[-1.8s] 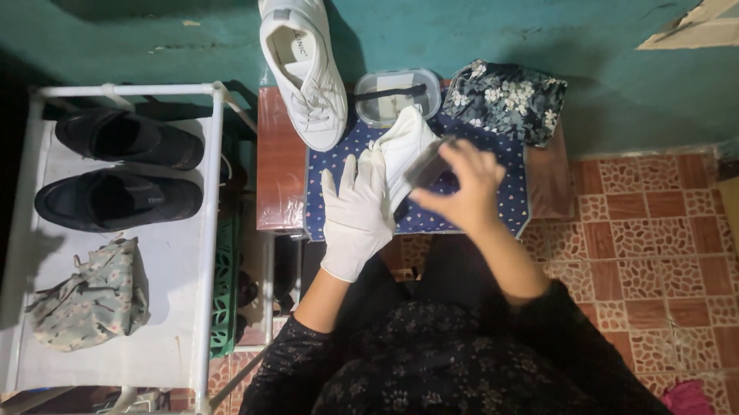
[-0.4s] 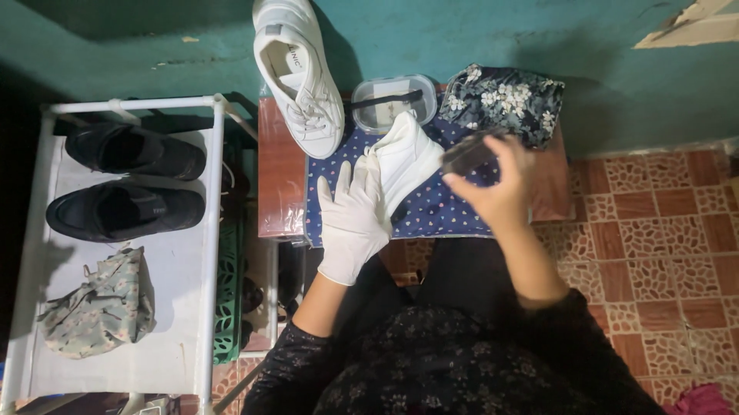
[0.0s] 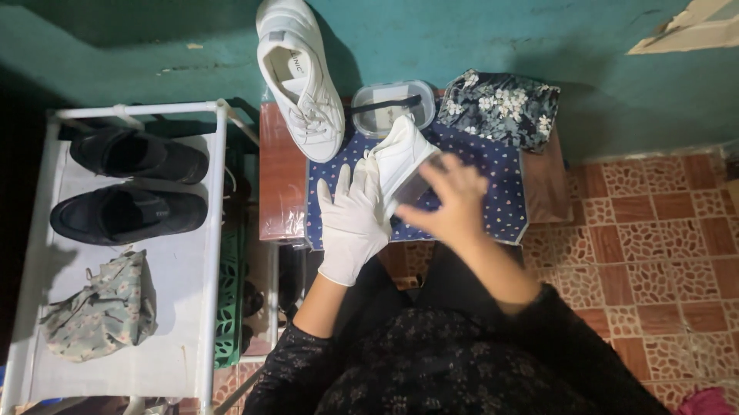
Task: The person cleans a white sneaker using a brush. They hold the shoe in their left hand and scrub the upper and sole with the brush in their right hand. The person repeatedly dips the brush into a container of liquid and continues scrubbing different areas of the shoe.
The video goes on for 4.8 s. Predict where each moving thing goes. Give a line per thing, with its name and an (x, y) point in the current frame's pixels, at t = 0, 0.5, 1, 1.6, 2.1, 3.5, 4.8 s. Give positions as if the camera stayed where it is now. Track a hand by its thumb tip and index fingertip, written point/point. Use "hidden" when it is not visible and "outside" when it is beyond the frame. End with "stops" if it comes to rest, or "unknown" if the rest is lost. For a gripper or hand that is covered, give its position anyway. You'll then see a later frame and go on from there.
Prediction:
white sneaker: (398, 166) (393, 169) (384, 175) (394, 174) stops
dark scrub brush: (413, 187) (417, 174) (395, 195) (410, 199) (425, 174) (423, 175) (410, 201)
left hand: (380, 220)/(370, 159) (377, 226)/(365, 160) (357, 231)/(345, 178) (355, 242)/(363, 184) (353, 244)/(358, 190) stops
right hand: (395, 205)/(417, 166) (402, 204)/(424, 162) (379, 225)/(394, 181) (391, 225)/(415, 178) (401, 199)/(431, 159) (409, 205)/(438, 162) (399, 230)/(415, 184)

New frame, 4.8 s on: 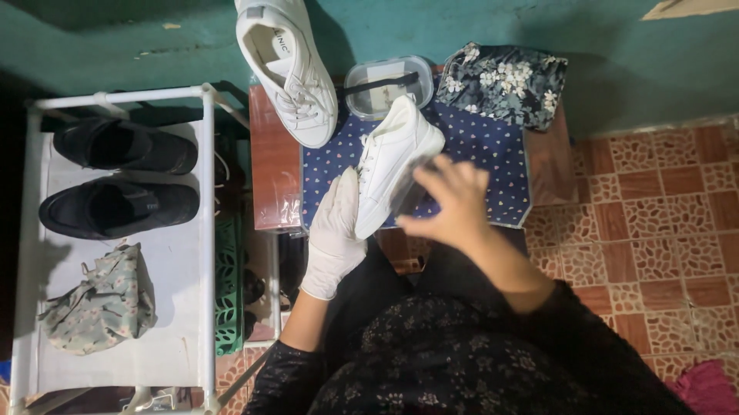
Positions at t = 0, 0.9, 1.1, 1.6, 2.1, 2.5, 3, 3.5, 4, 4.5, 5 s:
dark scrub brush: (409, 188) (395, 203) (412, 175) (398, 217) (404, 211) (396, 212) (407, 195) (425, 167) (415, 180) (435, 152) (441, 147)
left hand: (354, 229)/(350, 175) (364, 222)/(342, 171) (361, 221)/(341, 172) (380, 220)/(352, 174) (383, 215)/(359, 178) (376, 217)/(355, 179) (370, 216)/(359, 182) (366, 216)/(362, 180) (358, 223)/(366, 183) (361, 220)/(373, 187) (364, 223)/(375, 186)
right hand: (398, 218)/(413, 170) (380, 239)/(396, 184) (400, 208)/(422, 159) (392, 251)/(402, 200) (385, 240)/(409, 183) (385, 246)/(403, 184) (389, 227)/(416, 169) (411, 200)/(446, 144) (399, 214)/(430, 152) (414, 186)/(459, 136) (423, 177)/(468, 135)

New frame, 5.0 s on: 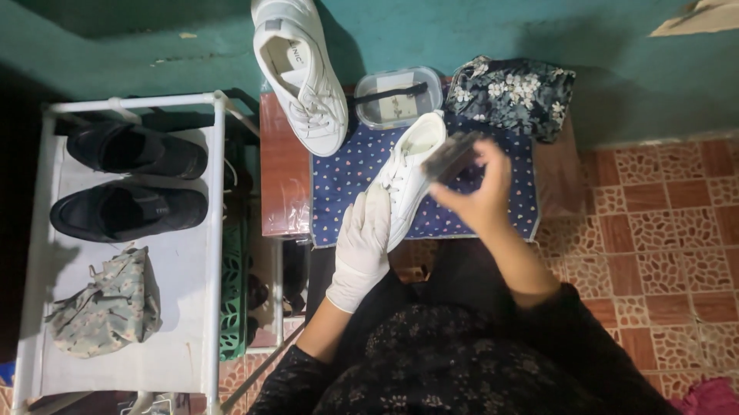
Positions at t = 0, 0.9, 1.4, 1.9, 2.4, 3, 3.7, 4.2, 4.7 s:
dark scrub brush: (450, 157) (472, 149) (440, 157) (461, 140) (530, 97) (543, 116) (453, 87) (402, 100) (397, 95)
right hand: (432, 186)/(477, 145) (456, 176)/(509, 128) (421, 189)/(461, 136) (436, 167)/(480, 120) (587, 87)/(544, 89) (580, 117)/(535, 109) (470, 96)/(463, 73) (419, 104)/(411, 92) (413, 99)/(407, 87)

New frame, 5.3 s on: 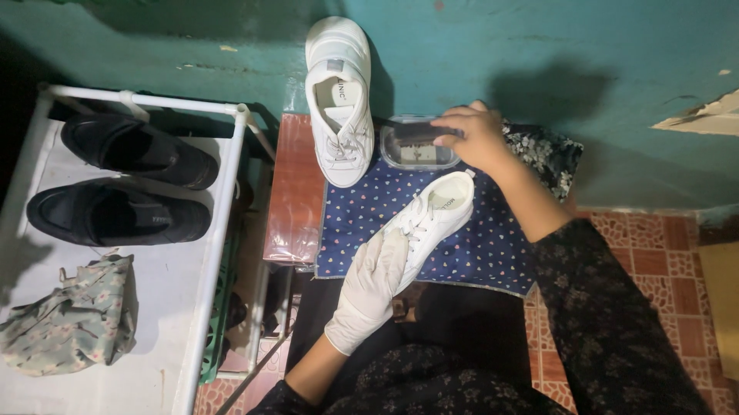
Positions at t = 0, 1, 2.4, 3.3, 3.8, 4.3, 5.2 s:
dark scrub brush: (423, 133) (465, 135) (443, 213) (462, 203) (461, 200) (484, 189) (459, 208)
left hand: (390, 268)/(406, 243) (394, 262)/(407, 242) (373, 279)/(390, 220) (380, 271)/(397, 227) stops
right hand: (436, 140)/(433, 125) (474, 148)/(481, 130) (429, 233)/(453, 206) (431, 221)/(469, 199) (430, 218)/(471, 198) (456, 200)/(503, 175) (428, 228)/(469, 188)

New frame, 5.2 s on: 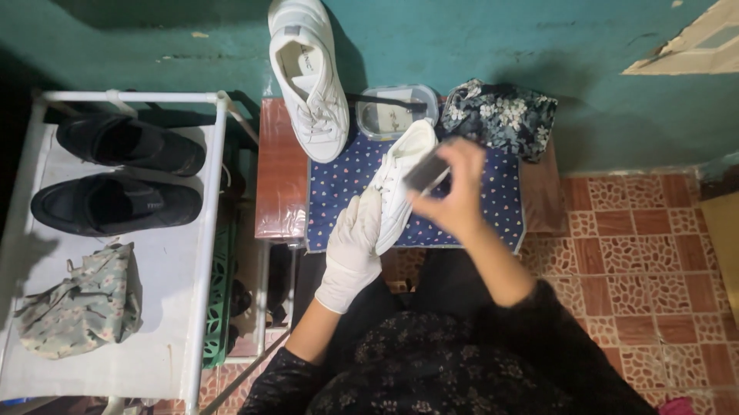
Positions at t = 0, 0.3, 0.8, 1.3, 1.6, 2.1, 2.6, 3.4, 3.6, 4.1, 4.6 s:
dark scrub brush: (430, 171) (421, 178) (409, 201) (397, 219) (402, 201) (417, 183) (423, 188) (435, 162) (449, 146) stops
left hand: (364, 242)/(374, 196) (378, 234)/(374, 197) (373, 233)/(372, 196) (379, 237)/(372, 195) (383, 231)/(368, 184) (363, 237)/(365, 182) (362, 245)/(371, 186) (364, 240)/(373, 187) (364, 241)/(372, 187) (367, 241)/(374, 188) (362, 239)/(379, 193)
right hand: (402, 193)/(437, 150) (400, 204)/(429, 161) (392, 228)/(417, 180) (383, 255)/(399, 202) (384, 234)/(411, 180) (399, 209)/(431, 161) (402, 212)/(434, 169) (413, 190)/(454, 149) (426, 170)/(465, 139) (423, 173)/(467, 129) (425, 173)/(465, 128)

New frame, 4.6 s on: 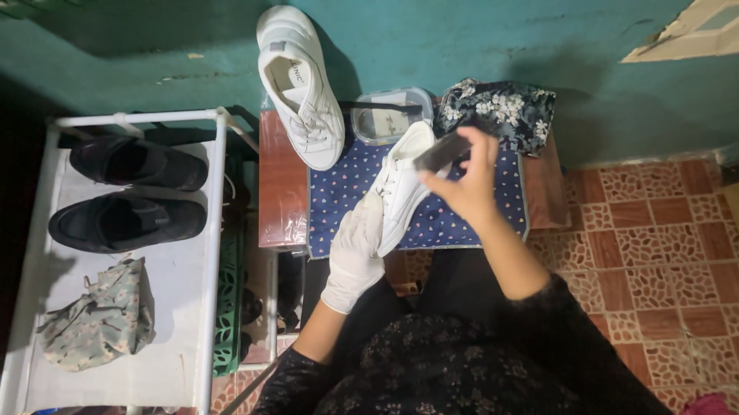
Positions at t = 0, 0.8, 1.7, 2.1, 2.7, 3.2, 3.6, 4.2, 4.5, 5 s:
dark scrub brush: (443, 151) (460, 142) (442, 153) (434, 163) (441, 161) (423, 171) (431, 169) (437, 162) (448, 141) (437, 148)
right hand: (422, 177)/(459, 130) (435, 160)/(476, 129) (424, 180)/(462, 128) (416, 190)/(452, 138) (420, 186)/(460, 138) (405, 199)/(437, 150) (413, 195)/(444, 149) (415, 189)/(451, 143) (431, 170)/(473, 123) (424, 181)/(462, 125)

